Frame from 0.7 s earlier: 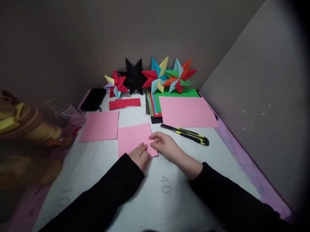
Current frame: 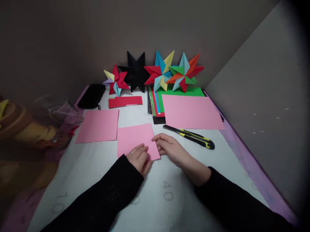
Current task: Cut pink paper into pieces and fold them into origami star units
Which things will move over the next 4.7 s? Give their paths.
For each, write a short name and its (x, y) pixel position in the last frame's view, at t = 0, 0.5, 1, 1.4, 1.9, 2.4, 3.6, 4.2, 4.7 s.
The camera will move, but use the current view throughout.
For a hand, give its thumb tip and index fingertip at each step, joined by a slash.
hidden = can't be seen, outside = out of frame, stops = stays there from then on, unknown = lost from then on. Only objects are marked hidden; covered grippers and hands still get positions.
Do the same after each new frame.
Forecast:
left hand: (150, 159)/(149, 157) (150, 159)/(148, 155) (150, 159)/(148, 152) (132, 178)/(131, 159) (117, 176)/(122, 167) (121, 156)/(127, 147) (126, 146)/(113, 147) (125, 154)/(123, 149) (124, 161)/(126, 144)
right hand: (157, 142)/(154, 141) (156, 145)/(154, 138) (155, 149)/(154, 138) (156, 150)/(155, 142) (152, 155)/(142, 157) (143, 160)/(141, 157) (127, 149)/(129, 152) (128, 149)/(127, 151) (126, 167)/(122, 164)

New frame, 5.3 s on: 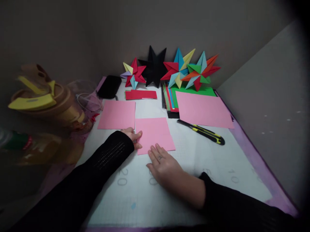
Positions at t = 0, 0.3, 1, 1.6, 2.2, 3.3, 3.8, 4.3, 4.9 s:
left hand: (141, 146)/(141, 133) (141, 145)/(141, 132) (141, 145)/(141, 133) (149, 146)/(152, 139) (159, 174)/(163, 149) (157, 173)/(164, 151) (158, 172)/(164, 151) (154, 173)/(159, 150) (145, 181)/(141, 151)
right hand: (147, 165)/(147, 153) (169, 159)/(168, 150) (167, 136)/(163, 134) (166, 135)/(165, 137) (175, 132)/(169, 132) (179, 132)/(173, 131) (173, 165)/(168, 151) (164, 161)/(162, 139) (179, 131)/(180, 136)

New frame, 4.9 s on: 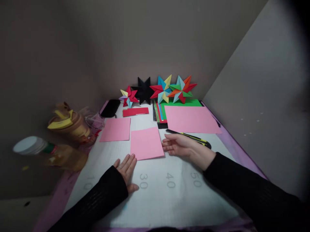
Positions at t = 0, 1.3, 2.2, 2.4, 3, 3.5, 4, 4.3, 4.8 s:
pink paper sheet: (147, 143) (142, 134) (142, 131) (141, 130) (140, 127) (139, 126) (138, 127) (143, 129) (144, 130)
left hand: (138, 186)/(135, 159) (140, 141)/(138, 138) (133, 138)/(127, 142) (132, 138)/(130, 137) (135, 142)/(135, 136) (134, 142)/(134, 136) (133, 142)/(134, 136) (135, 142)/(135, 136) (133, 139)/(131, 142)
right hand: (163, 138)/(164, 142) (154, 137)/(154, 140) (156, 134)/(158, 131) (157, 134)/(157, 129) (156, 135)/(155, 128) (153, 145)/(155, 125) (155, 143)/(157, 126) (154, 136)/(156, 138) (156, 136)/(159, 138)

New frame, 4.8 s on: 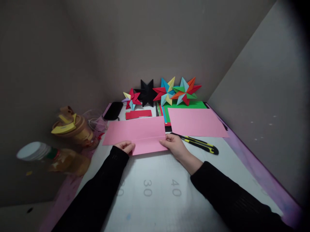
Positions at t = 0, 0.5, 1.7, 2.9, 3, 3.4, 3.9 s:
pink paper sheet: (148, 134) (148, 136) (145, 146) (148, 145) stops
yellow and black utility knife: (197, 143) (197, 143) (191, 140) (187, 152) (187, 153) (185, 154) (188, 157)
left hand: (136, 144)/(134, 146) (136, 145)/(133, 145) (133, 150)/(130, 155) (150, 161)/(152, 146) stops
right hand: (160, 141)/(163, 142) (160, 142)/(160, 142) (188, 142)/(187, 139) (181, 156)/(170, 153) unknown

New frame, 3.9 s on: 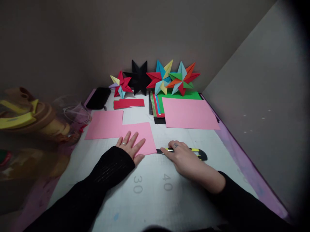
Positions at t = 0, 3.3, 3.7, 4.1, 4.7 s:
pink paper sheet: (139, 138) (137, 147) (135, 148) (128, 140) (128, 140)
yellow and black utility knife: (182, 152) (116, 196) (187, 137) stops
narrow pink paper strip: hidden hidden hidden (142, 154) (132, 134)
left hand: (142, 155)/(143, 139) (137, 149)/(147, 136) (129, 158)/(130, 140) (133, 148)/(131, 148) (126, 135)/(127, 132)
right hand: (174, 155)/(160, 148) (133, 194)/(120, 186) (192, 139)/(183, 131) (154, 144)/(152, 126) (149, 128)/(146, 125)

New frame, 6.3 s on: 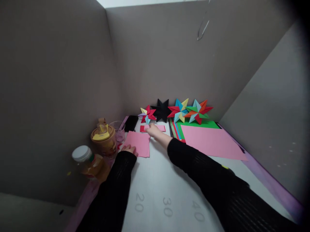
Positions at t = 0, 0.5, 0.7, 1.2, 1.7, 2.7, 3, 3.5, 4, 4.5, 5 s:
stack of pink paper squares: (137, 145) (137, 144) (146, 141) (164, 153) (163, 155) (159, 144) (155, 147) stops
left hand: (136, 151)/(135, 148) (134, 149)/(132, 144) (139, 143)/(126, 132) (159, 157)/(156, 152) (159, 157)/(155, 152) unknown
right hand: (145, 130)/(145, 129) (143, 146)/(146, 148) (156, 148)/(158, 148) (171, 151)/(170, 149) (169, 155)/(167, 150) (169, 155)/(168, 139) (165, 166)/(164, 145) stops

